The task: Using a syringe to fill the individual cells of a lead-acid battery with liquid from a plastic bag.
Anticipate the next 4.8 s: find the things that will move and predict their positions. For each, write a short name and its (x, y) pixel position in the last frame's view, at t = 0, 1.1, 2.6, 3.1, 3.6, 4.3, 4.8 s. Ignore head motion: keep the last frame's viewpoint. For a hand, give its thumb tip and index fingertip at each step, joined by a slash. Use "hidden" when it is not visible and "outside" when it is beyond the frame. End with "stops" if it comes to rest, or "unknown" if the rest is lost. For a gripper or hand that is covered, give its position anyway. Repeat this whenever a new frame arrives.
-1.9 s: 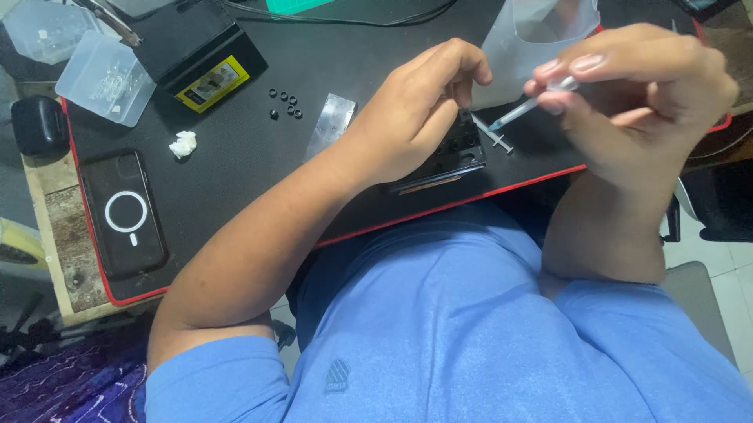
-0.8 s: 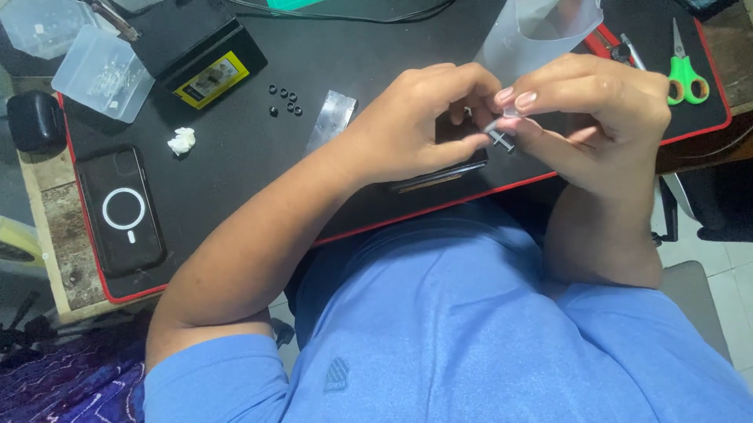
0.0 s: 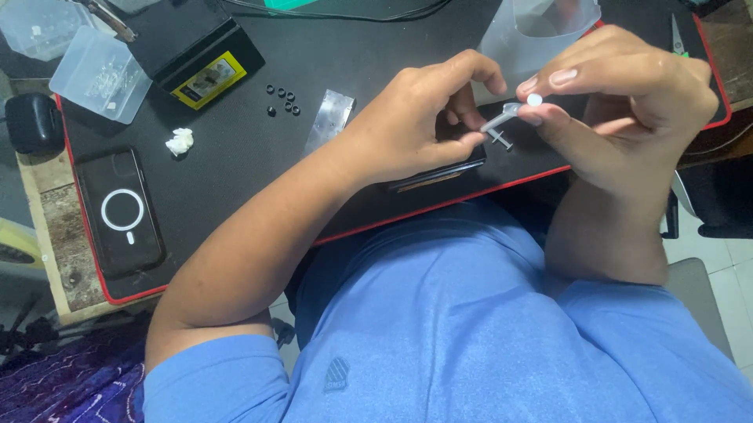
thin syringe with white plunger and teal tip: (504, 116) (515, 111) (621, 3) (568, 4) (650, 22) (505, 113) (497, 114)
left hand: (478, 140)/(496, 96) (476, 141)/(493, 102) (441, 115)/(464, 10) (432, 113)/(458, 13) (429, 109)/(468, 24) (457, 110)/(477, 108) (478, 135)/(484, 114)
right hand: (513, 101)/(557, 85) (565, 78)/(648, 53) (729, 28)/(712, 44) (682, 40)/(673, 24) (735, 22)/(727, 11) (502, 105)/(535, 87) (487, 111)/(514, 97)

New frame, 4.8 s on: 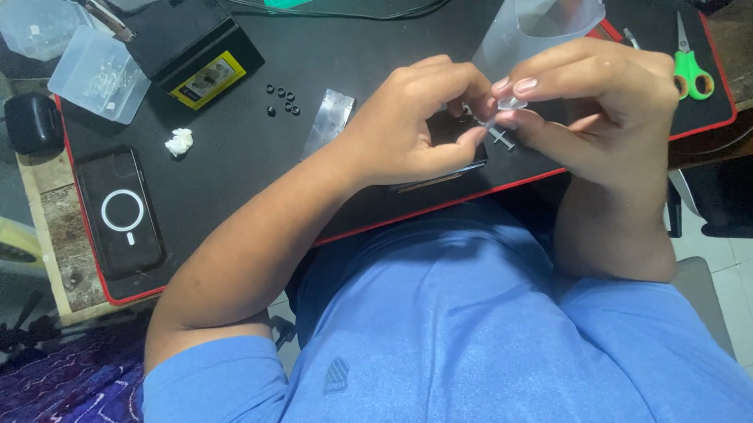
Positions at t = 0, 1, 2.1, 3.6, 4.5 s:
thin syringe with white plunger and teal tip: (499, 114) (503, 111) (512, 105) stops
left hand: (479, 135)/(485, 114) (479, 138)/(482, 127) stops
right hand: (488, 111)/(516, 96) (516, 84)/(562, 67) (574, 22)/(601, 25) (582, 38)/(597, 34) (581, 42)/(646, 22)

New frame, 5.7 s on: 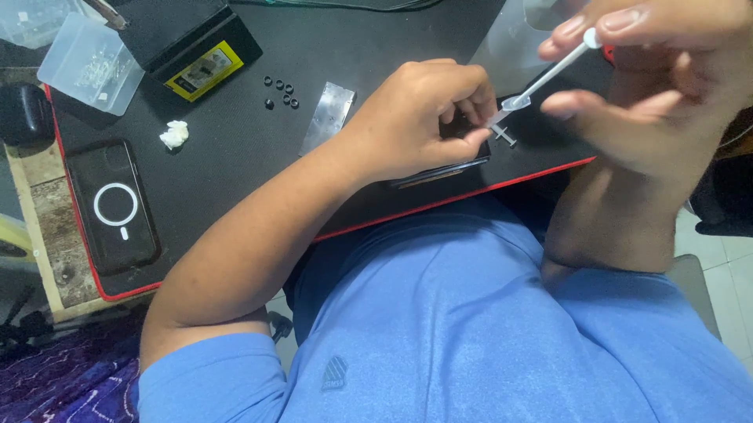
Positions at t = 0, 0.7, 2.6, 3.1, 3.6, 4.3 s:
thin syringe with white plunger and teal tip: (519, 101) (523, 92) hidden (585, 4) (597, 71) (433, 97)
left hand: (479, 134)/(485, 121) (454, 121)/(490, 79) (439, 110)/(485, 38) (438, 104)/(484, 37) (390, 11)/(414, 37) (410, 100)/(408, 117)
right hand: (538, 103)/(620, 37) (510, 99)/outside unknown

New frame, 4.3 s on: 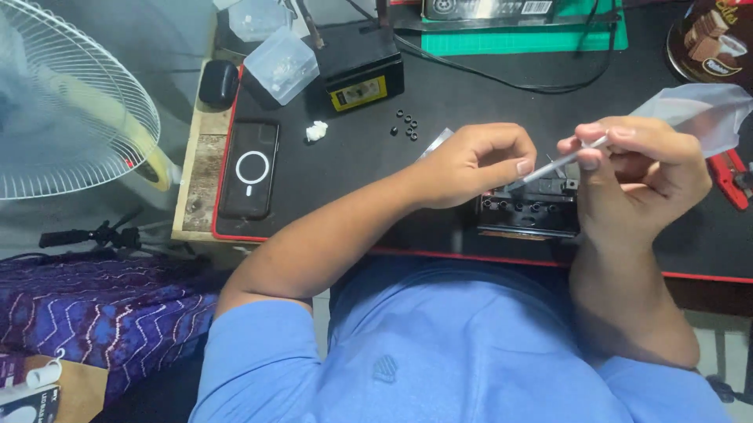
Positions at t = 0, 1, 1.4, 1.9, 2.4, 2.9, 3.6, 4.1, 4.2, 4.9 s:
thin syringe with white plunger and teal tip: (551, 167) (565, 163) (561, 166) (513, 193) (507, 188) (512, 187) (516, 190) (516, 188) (518, 188) (533, 182)
left hand: (531, 163)/(522, 176) (527, 186)/(527, 190) (526, 186)/(529, 187) (494, 159)/(520, 164) (493, 177)/(502, 175) (501, 210)/(509, 188) (501, 210)/(510, 195) stops
right hand: (587, 153)/(617, 144) (566, 173)/(618, 131) (561, 176)/(608, 137) (515, 187)/(533, 176) (503, 180)/(520, 168) (508, 183)/(526, 171) (516, 185)/(529, 177) (522, 177)/(535, 180) (527, 173)/(544, 176) (576, 137)/(619, 143)

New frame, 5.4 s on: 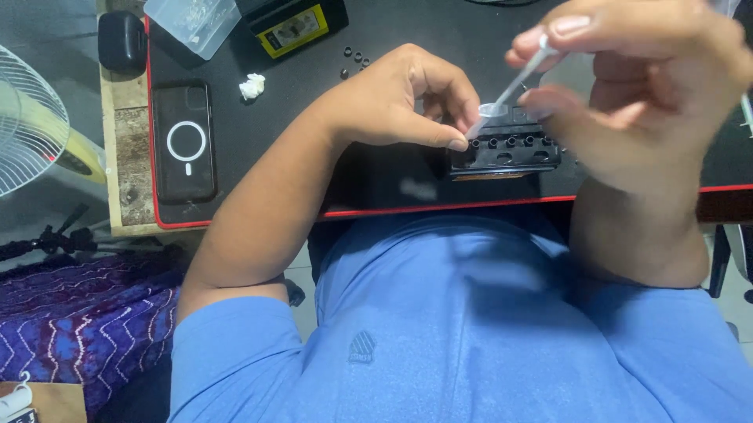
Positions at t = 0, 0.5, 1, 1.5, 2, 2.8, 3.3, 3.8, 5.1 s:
thin syringe with white plunger and teal tip: (494, 108) (503, 96) (658, 30) (690, 67) (717, 99) (594, 125) (586, 127) (576, 130) (604, 123)
left hand: (469, 148)/(474, 131) (470, 129)/(481, 108) (429, 11)/(457, 38) (437, 27)/(459, 57) (471, 74)/(475, 85) (538, 118)/(547, 107) (565, 144)/(574, 125) (556, 144)/(570, 132) (555, 143)/(558, 143)
right hand: (522, 96)/(570, 37) (490, 117)/(583, 4) outside/(710, 27) unknown

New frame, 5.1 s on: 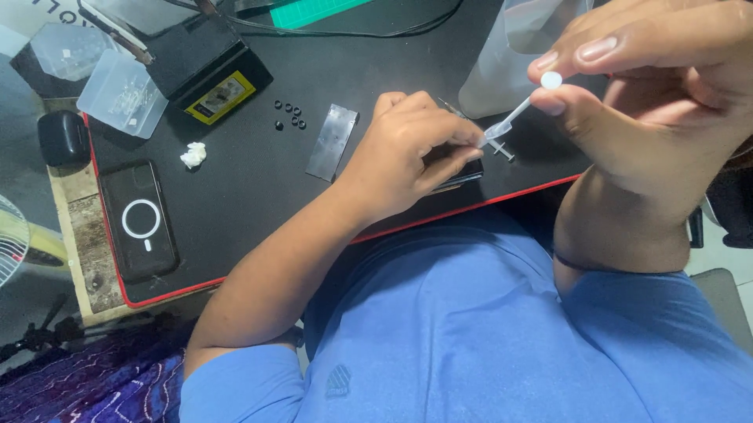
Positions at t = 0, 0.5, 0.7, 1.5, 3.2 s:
thin syringe with white plunger and teal tip: (502, 127) (500, 113) (493, 115) outside (652, 40)
left hand: (475, 149)/(477, 150) (478, 144)/(480, 139) (473, 145)/(475, 132) (409, 145)/(442, 86) (346, 178)/(346, 162)
right hand: (526, 84)/(601, 62) (487, 135)/(549, 52) (473, 131)/(542, 48) (678, 16)/outside (620, 176)/(659, 118)

